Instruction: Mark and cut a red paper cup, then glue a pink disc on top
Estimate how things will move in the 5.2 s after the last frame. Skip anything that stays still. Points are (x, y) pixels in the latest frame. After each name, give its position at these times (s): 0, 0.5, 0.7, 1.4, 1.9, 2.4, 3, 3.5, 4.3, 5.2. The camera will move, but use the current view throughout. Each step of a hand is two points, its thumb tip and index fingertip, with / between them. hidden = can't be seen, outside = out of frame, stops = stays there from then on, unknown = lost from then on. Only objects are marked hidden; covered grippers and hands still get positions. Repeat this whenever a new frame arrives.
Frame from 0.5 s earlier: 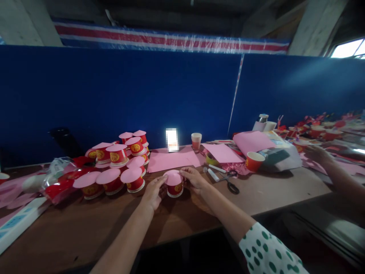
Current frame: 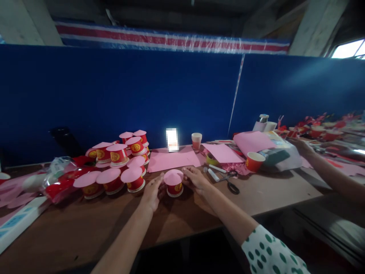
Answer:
left hand: (164, 174)/(164, 177) (170, 191)/(176, 180) (169, 191)/(176, 180) (170, 189)/(175, 180) (171, 190)/(176, 180) (172, 188)/(176, 180) (169, 189)/(165, 175) (171, 194)/(173, 179) (171, 191)/(171, 178) (173, 187)/(173, 173)
right hand: (182, 168)/(183, 172) (183, 185)/(176, 180) (182, 185)/(175, 181) (180, 186)/(175, 182) (182, 185)/(175, 180) (184, 185)/(179, 180) (174, 192)/(179, 177) (181, 190)/(179, 177) stops

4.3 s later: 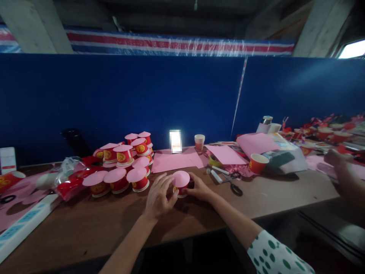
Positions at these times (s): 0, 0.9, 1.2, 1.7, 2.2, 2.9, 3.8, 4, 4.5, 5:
left hand: (175, 191)/(175, 178) (177, 187)/(176, 174) (178, 186)/(176, 172) (177, 189)/(176, 176) (178, 193)/(176, 179) (169, 190)/(168, 178) (175, 190)/(170, 175) (178, 193)/(176, 178) stops

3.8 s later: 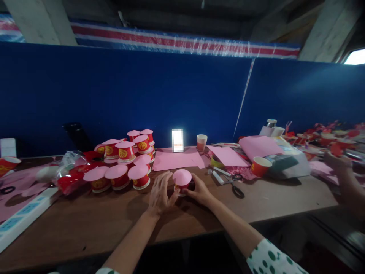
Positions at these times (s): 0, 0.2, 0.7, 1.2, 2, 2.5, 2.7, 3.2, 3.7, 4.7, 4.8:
left hand: (177, 189)/(172, 174) (180, 192)/(178, 177) (181, 194)/(180, 179) (180, 193)/(178, 179) (180, 191)/(177, 176) (180, 191)/(178, 175) (180, 191)/(177, 175) (180, 191)/(177, 174) (181, 192)/(178, 176) (182, 195)/(182, 182) (182, 195)/(182, 181)

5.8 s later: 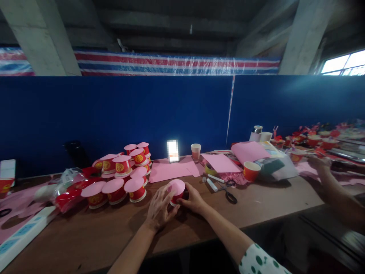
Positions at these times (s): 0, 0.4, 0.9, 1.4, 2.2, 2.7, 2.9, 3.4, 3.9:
left hand: (176, 205)/(176, 191) (175, 204)/(174, 190) (175, 203)/(172, 189) (174, 201)/(170, 186) (174, 202)/(170, 186) (177, 207)/(176, 191) stops

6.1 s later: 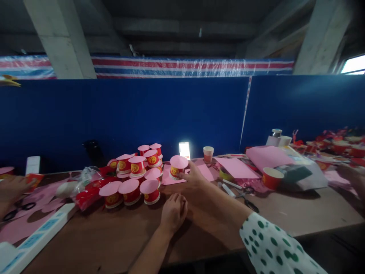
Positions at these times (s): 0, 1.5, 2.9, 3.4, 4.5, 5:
pink paper disc: (179, 161) (149, 158) stops
red paper cup with gold emblem: (177, 172) (149, 168) stops
right hand: (175, 173)/(179, 162) (151, 172)/(154, 161) (205, 155)/(206, 151) (204, 154)/(203, 150) (207, 153)/(207, 150) (210, 152)/(208, 149)

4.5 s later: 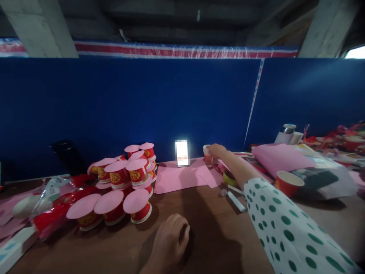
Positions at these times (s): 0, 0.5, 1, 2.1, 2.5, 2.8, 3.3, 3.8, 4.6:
white glue tube: (236, 201) (236, 201) (236, 201) (233, 187) (226, 189) (217, 190) (202, 196) (201, 196) (199, 199)
left hand: (186, 228)/(187, 232) (188, 228)/(189, 232) (189, 227)/(189, 231) (189, 228)/(189, 232) (189, 229)/(189, 232) (190, 228)/(191, 229) (193, 201)/(194, 193) (197, 205)/(196, 198) (192, 202)/(188, 197)
right hand: (208, 153)/(209, 150) (212, 154)/(210, 149) (221, 176)/(220, 177) (236, 193)/(234, 188) (225, 194)/(229, 190) (215, 194)/(216, 193) (199, 200)/(197, 199) (198, 200)/(195, 200) (198, 206)/(195, 201)

